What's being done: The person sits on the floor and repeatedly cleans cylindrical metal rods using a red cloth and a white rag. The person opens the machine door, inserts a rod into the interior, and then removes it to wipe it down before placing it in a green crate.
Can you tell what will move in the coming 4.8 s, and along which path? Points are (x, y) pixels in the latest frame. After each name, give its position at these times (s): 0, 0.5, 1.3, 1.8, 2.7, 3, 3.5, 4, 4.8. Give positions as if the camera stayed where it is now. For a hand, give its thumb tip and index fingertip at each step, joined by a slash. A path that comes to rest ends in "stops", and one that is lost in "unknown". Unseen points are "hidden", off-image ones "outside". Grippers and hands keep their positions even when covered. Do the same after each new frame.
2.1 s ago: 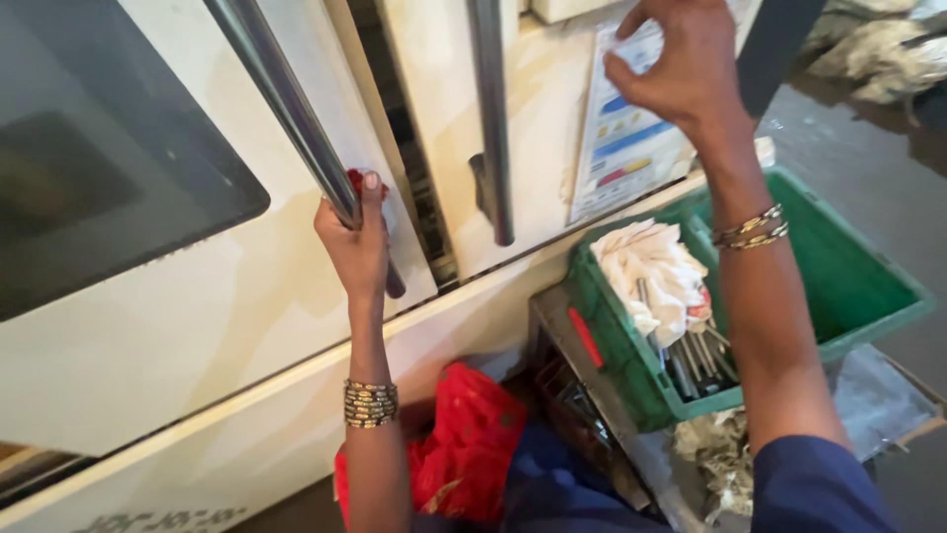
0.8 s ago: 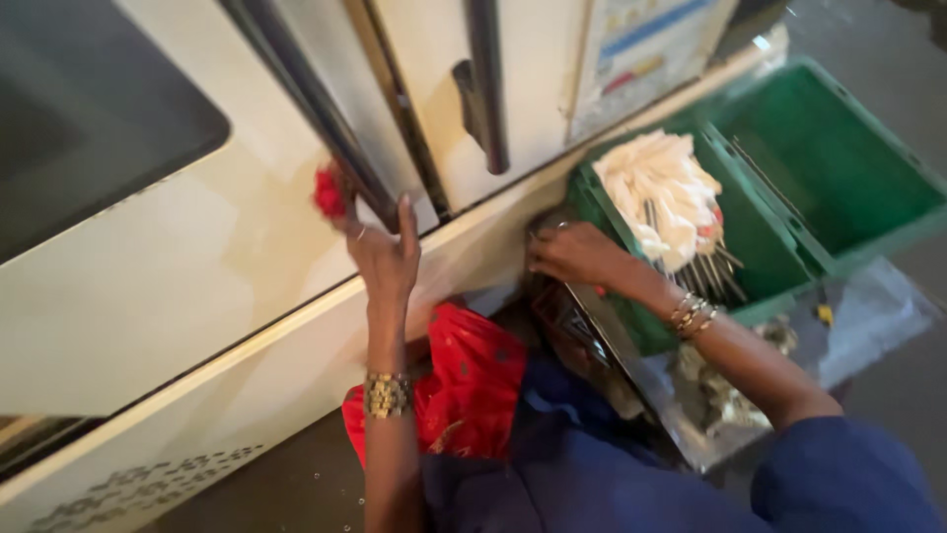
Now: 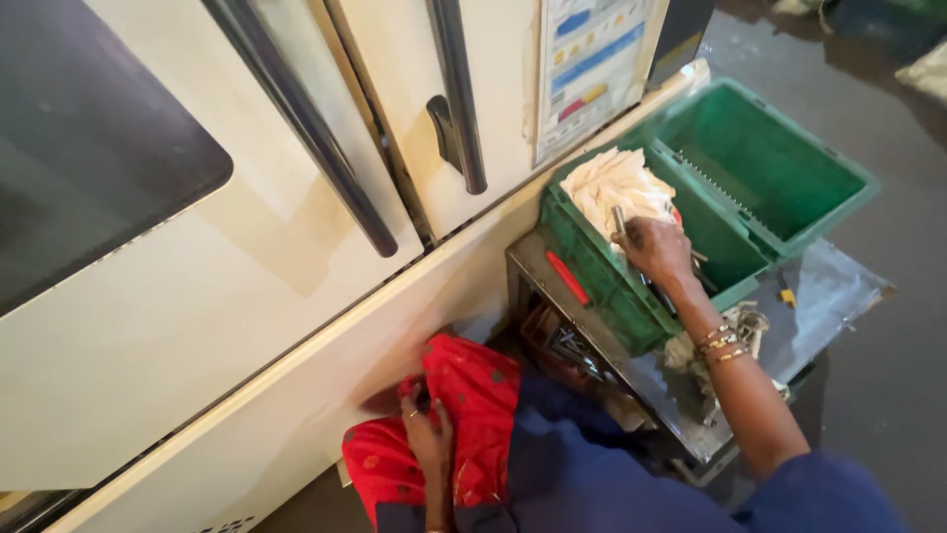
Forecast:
small red cloth: (410, 389) (415, 387) (409, 412) (391, 418) (404, 414) (407, 413) (410, 408) (403, 378) (407, 383)
white rag: (617, 192) (617, 192) (617, 192) (617, 192) (617, 192) (617, 202) (606, 203) (596, 212) (608, 219)
cylindrical metal rod: (620, 227) (615, 222) (628, 219) (652, 201) (647, 215) (614, 226) stops
left hand: (436, 400)/(410, 386) (443, 398)/(419, 385) (426, 422)/(413, 415) (416, 420)/(399, 418) (422, 422)/(406, 416) (425, 421)/(408, 416) (426, 416)/(416, 413) (422, 386)/(412, 380) (421, 392)/(405, 386)
right hand: (617, 235)/(627, 232) (620, 231)/(616, 204) (622, 207)/(635, 198) (655, 190)/(676, 166) (632, 207)/(666, 165) (595, 227)/(611, 188) (589, 223)/(600, 208) (614, 274)/(625, 232) (581, 199)/(597, 200)

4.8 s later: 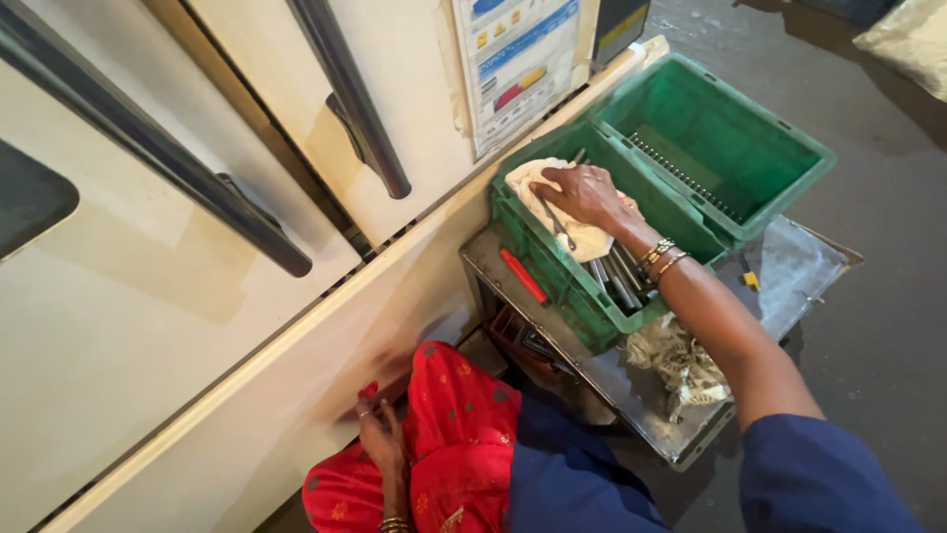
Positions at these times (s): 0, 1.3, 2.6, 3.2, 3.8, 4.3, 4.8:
small red cloth: (368, 392) (391, 397) stops
cylindrical metal rod: (558, 224) (538, 225) (541, 229) (545, 233) (545, 227) (552, 230) (554, 216)
left hand: (383, 401)/(367, 396) (404, 397)/(389, 394) (408, 396)/(387, 383) (409, 400)/(388, 391) stops
right hand: (534, 189)/(552, 188) (530, 200)/(545, 191) (536, 204)/(543, 183) (546, 228)/(546, 203) (547, 227)/(549, 204) (553, 232)/(557, 208) (555, 196)/(551, 180)

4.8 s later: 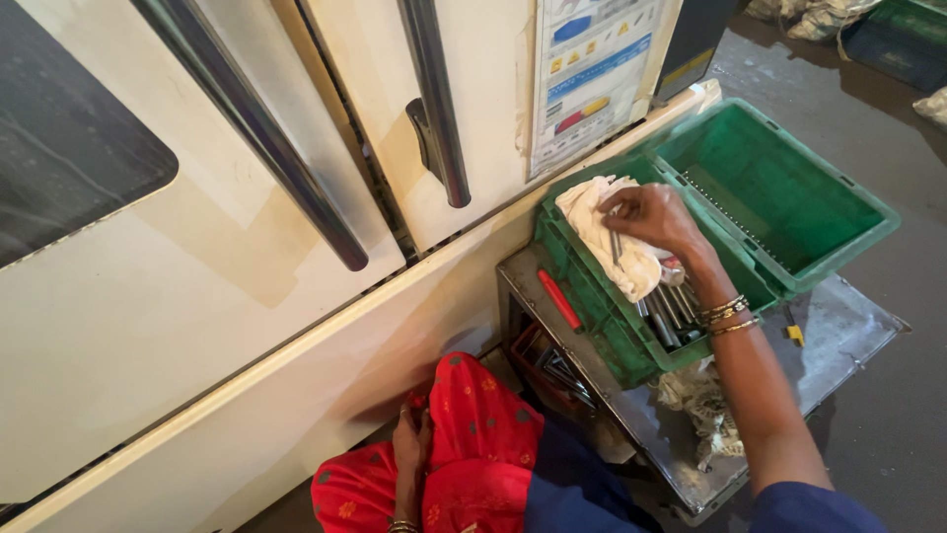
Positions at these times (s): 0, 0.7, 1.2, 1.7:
right hand: (607, 223)/(605, 207) (605, 222)/(603, 208) (591, 241)/(592, 218) (588, 238)/(593, 217)

